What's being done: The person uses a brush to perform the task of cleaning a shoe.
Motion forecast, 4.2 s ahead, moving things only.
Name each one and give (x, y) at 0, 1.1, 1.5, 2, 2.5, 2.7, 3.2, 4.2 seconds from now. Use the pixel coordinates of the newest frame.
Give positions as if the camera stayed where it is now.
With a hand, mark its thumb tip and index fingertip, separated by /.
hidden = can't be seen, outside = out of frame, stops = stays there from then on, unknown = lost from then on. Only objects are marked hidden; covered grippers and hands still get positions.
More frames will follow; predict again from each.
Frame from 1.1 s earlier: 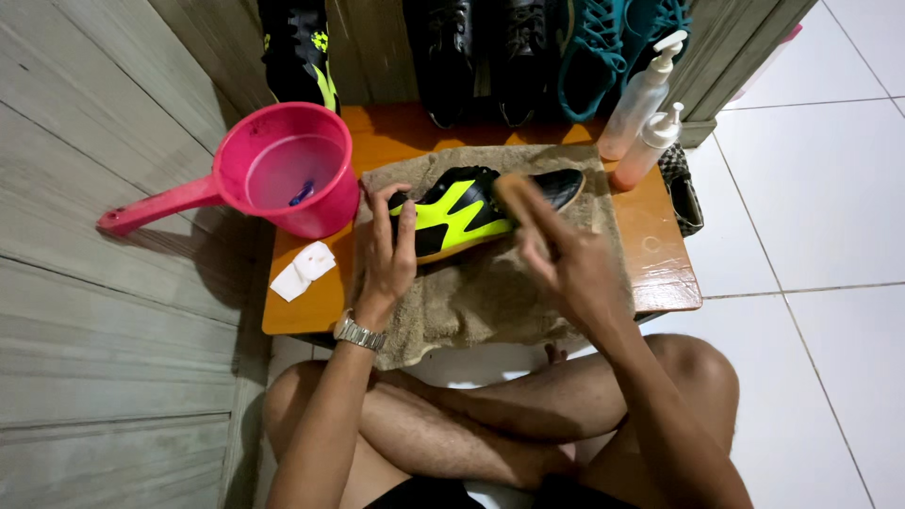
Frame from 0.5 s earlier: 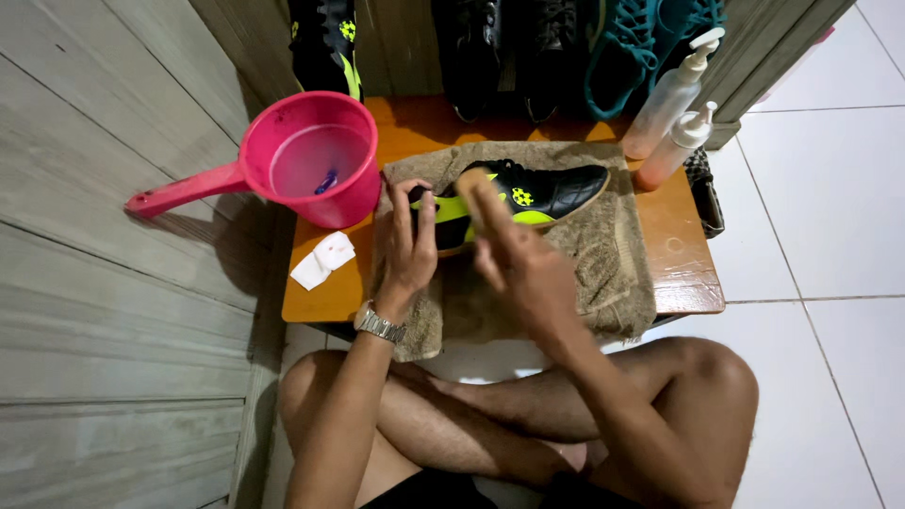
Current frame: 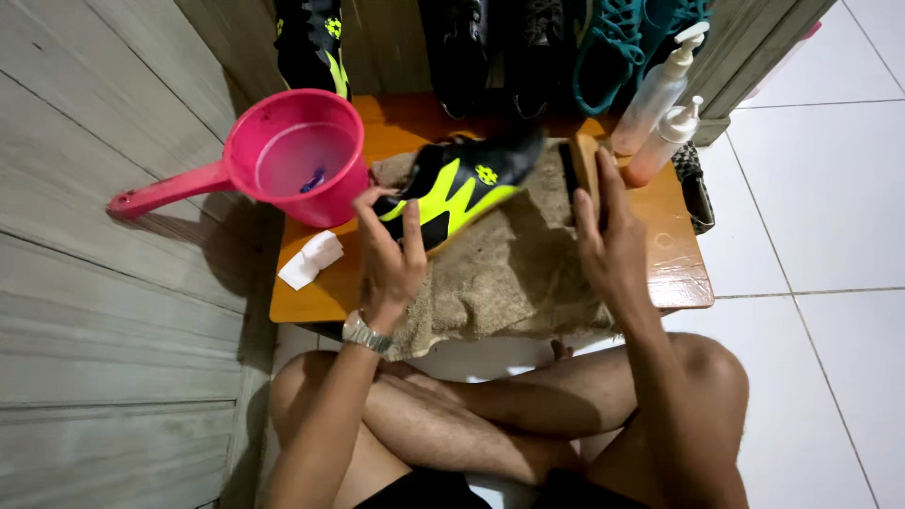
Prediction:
black and neon yellow soccer shoe: (460, 185) (502, 197) (504, 191) (493, 212) (502, 193) (499, 196) (492, 196) (492, 204)
wooden shoe brush: (584, 175) (621, 182) (595, 177) (571, 181) (445, 230) (542, 182) (596, 176) (667, 241)
left hand: (412, 204)/(398, 196) (554, 235)/(552, 209) (553, 201)/(540, 167) (472, 285)/(446, 227) (405, 211)/(422, 199) (410, 205)/(430, 196) (436, 205)/(418, 204) (422, 210)/(417, 208)
right hand: (570, 197)/(590, 146) (635, 188)/(632, 144) (583, 194)/(610, 144) (564, 202)/(587, 158) (444, 268)/(437, 218) (529, 215)/(546, 162) (581, 197)/(605, 146) (640, 252)/(693, 237)

